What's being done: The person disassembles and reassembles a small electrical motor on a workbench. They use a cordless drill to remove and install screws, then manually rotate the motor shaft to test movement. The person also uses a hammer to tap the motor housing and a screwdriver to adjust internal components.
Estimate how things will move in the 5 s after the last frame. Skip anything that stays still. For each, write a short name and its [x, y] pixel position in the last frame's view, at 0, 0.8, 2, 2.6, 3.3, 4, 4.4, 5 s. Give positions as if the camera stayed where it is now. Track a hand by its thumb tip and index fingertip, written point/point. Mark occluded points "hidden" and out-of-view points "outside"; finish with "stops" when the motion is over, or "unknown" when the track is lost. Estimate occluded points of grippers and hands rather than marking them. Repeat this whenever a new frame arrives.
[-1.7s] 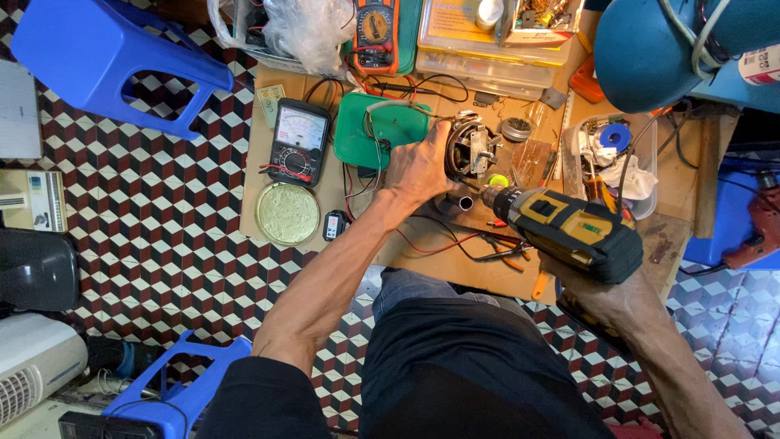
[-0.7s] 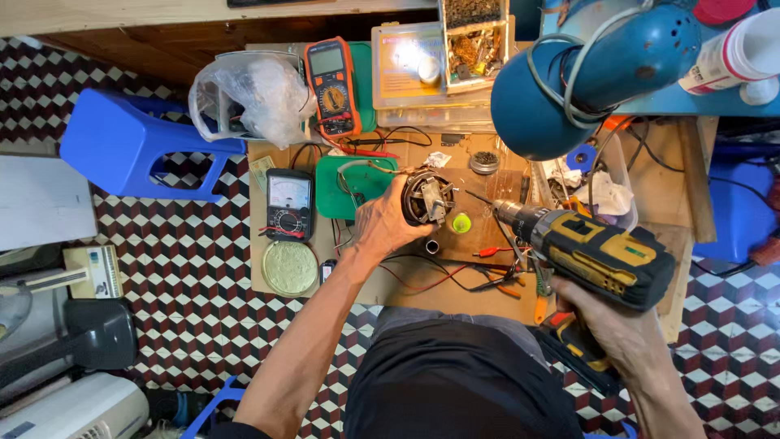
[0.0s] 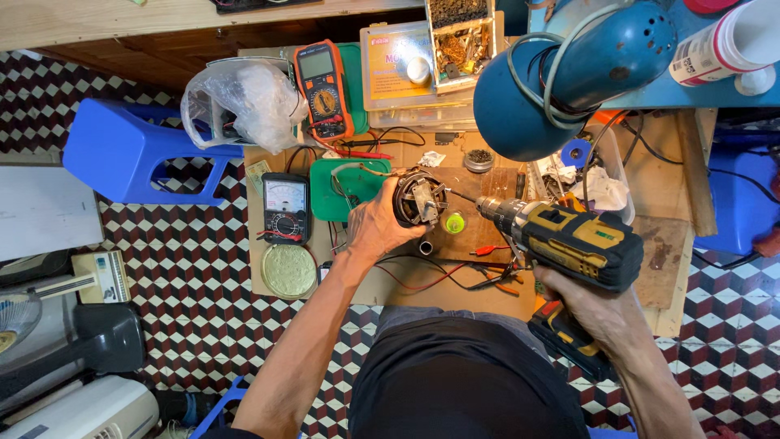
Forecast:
yellow and black cordless drill: [573, 244] [572, 238] [549, 228] [550, 227] [547, 224] [546, 217] [532, 222] [528, 228]
right hand: [540, 274]/[543, 268] [538, 267]/[538, 258] [532, 258]/[537, 238] [529, 257]/[529, 230] [527, 261]/[537, 229] [529, 244]/[532, 189] [511, 247]/[520, 195] [520, 252]/[524, 190]

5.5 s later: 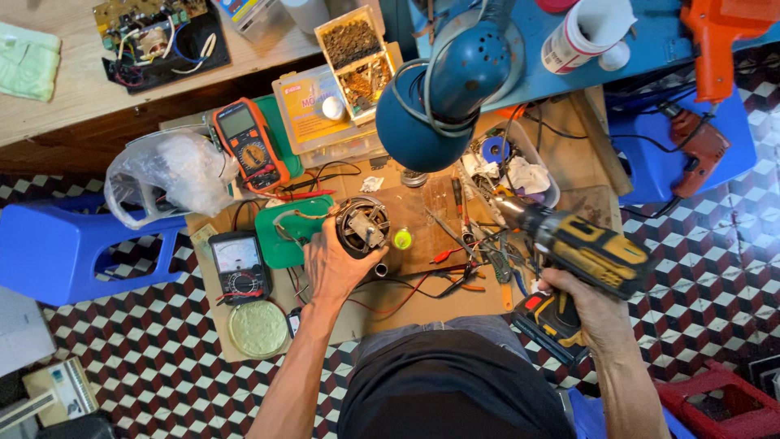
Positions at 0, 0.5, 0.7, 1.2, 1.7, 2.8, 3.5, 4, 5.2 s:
small metal electric motor: [362, 227] [358, 227] [350, 230] [273, 246] [302, 280] [328, 284] [336, 284] [343, 282] [356, 290]
yellow and black cordless drill: [585, 254] [605, 248] [596, 245] [600, 263] stops
left hand: [384, 252]/[335, 210] [379, 248]/[334, 212] [370, 248]/[320, 211] [263, 256]/[266, 235] [269, 291]/[301, 264] [289, 292]/[330, 260] [308, 289]/[337, 262] [312, 290]/[343, 262] [337, 300]/[352, 275]
right hand: [548, 271]/[549, 257] [578, 244]/[580, 232] [567, 236]/[554, 238] [514, 247]/[510, 250] [372, 301]/[380, 288] [421, 277]/[414, 325] [427, 288]/[423, 297] [428, 287]/[425, 305] [450, 275]/[443, 287]

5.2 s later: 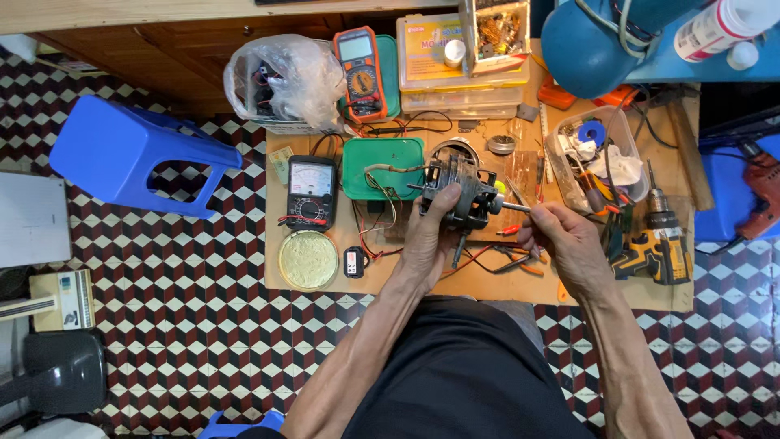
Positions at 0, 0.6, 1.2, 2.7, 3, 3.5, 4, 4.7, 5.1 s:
small metal electric motor: [459, 194] [457, 193] [457, 194] [450, 203] [504, 199] [530, 157] [530, 147] [530, 134] [499, 143]
left hand: [450, 190]/[449, 187] [449, 188]/[450, 187] [447, 191]/[453, 182] [446, 200]/[431, 191] [519, 209]/[491, 194] [564, 177]/[510, 133] [562, 152]/[518, 133] [556, 144]/[511, 119] [492, 126]/[478, 128]
right hand: [539, 207]/[524, 223] [535, 204]/[521, 220] [529, 215]/[513, 232] [557, 260]/[547, 257] [558, 237]/[531, 234] [574, 180]/[572, 173] [589, 164]/[586, 162] [545, 193]/[542, 181] [658, 143]/[672, 133]

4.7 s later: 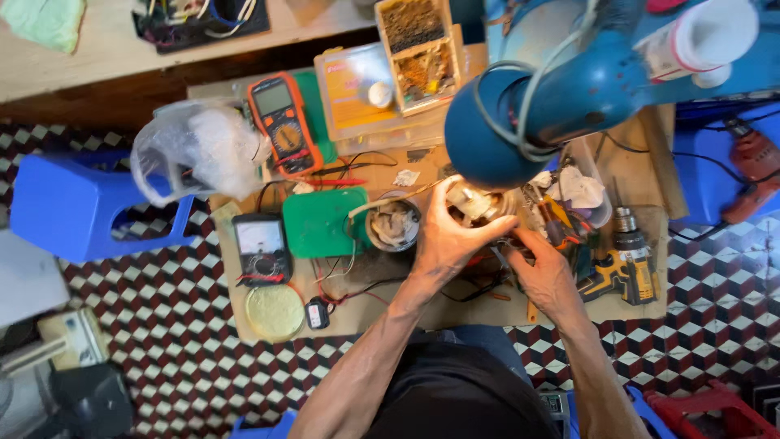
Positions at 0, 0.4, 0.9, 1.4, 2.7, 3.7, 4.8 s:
small metal electric motor: [478, 202] [450, 200] [399, 202] [429, 195] [419, 221] [487, 224] [491, 229]
wooden-handled hammer: [662, 162] [662, 162] [704, 167] [615, 271] [571, 305] [521, 323] [521, 323]
left hand: [504, 220]/[458, 179] [437, 191]/[427, 180] [357, 192]/[379, 181] [396, 190]/[414, 183] [391, 213]/[406, 207] [508, 227]/[467, 201] [492, 235]/[480, 211]
right hand: [505, 249]/[505, 227] [643, 152]/[660, 139] [653, 126]/[675, 98] [604, 232]/[596, 223] [546, 263]/[560, 236] [551, 241]/[539, 248] [559, 258]/[567, 293]

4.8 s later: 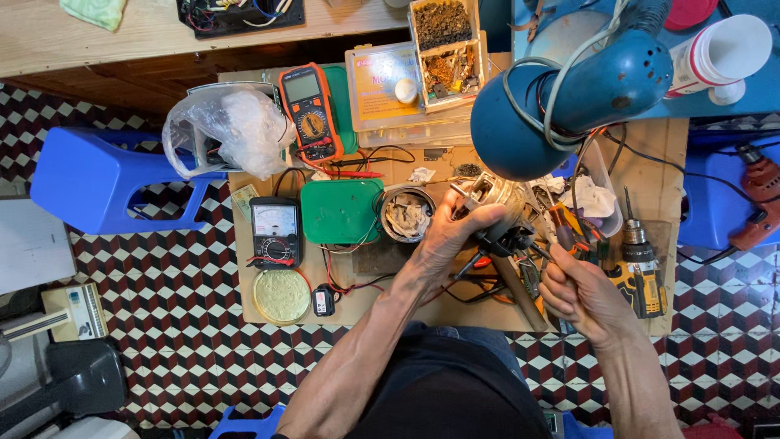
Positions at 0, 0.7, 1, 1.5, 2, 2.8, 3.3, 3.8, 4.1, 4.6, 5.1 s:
small metal electric motor: [494, 212] [470, 215] [474, 219] [459, 213] [457, 232] [516, 240] [505, 234] [446, 194] [446, 201] [454, 208] [460, 210]
wooden-handled hammer: [517, 288] [517, 288] [517, 288] [517, 288] [541, 289] [581, 291] [555, 288] [526, 265] [510, 254] stops
left hand: [493, 213]/[485, 194] [461, 202]/[462, 198] [464, 210]/[459, 196] [474, 223]/[443, 189] [490, 263]/[443, 198] [532, 270]/[511, 202] [522, 268]/[498, 196] [433, 181]/[432, 179] [426, 185]/[438, 185] [440, 196]/[445, 192] [438, 196]/[453, 195]
right hand: [560, 246]/[565, 280] [535, 259]/[529, 285] [539, 248]/[551, 283] [511, 260]/[502, 261] [490, 266]/[511, 245] [563, 296]/[588, 256] [542, 294]/[564, 261] [519, 236]/[529, 222] [517, 233]/[513, 235] [526, 223]/[537, 260] [541, 230]/[531, 259]

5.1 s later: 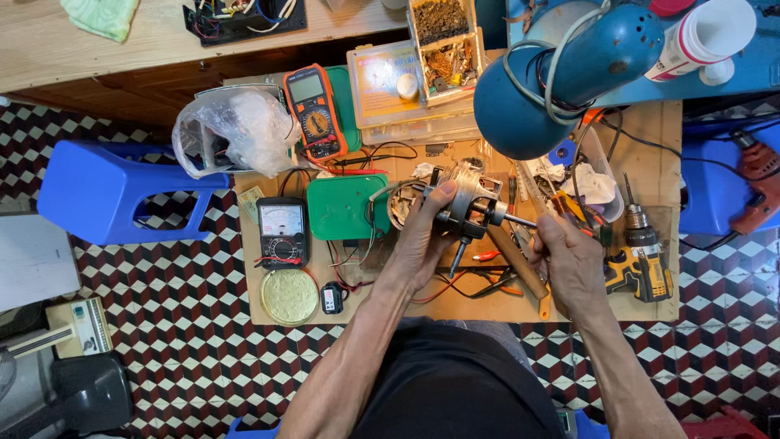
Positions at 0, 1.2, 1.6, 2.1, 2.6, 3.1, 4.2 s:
small metal electric motor: [467, 202] [442, 213] [417, 230] [378, 223] [369, 228] [363, 244] [364, 254]
yellow and black cordless drill: [642, 267] [642, 267] [642, 267] [642, 267] [642, 267] [642, 267] [691, 270]
left hand: [447, 188]/[459, 188] [421, 207]/[431, 193] [392, 217]/[398, 204] [350, 220]/[361, 198] [344, 225]/[349, 203] [336, 242]/[346, 216] [327, 248]/[343, 228]
right hand: [545, 219]/[537, 249] [521, 239]/[506, 251] [486, 250]/[471, 254] [531, 249]/[534, 245] [519, 281]/[519, 272] [529, 298]/[546, 280] [636, 277]/[637, 274]

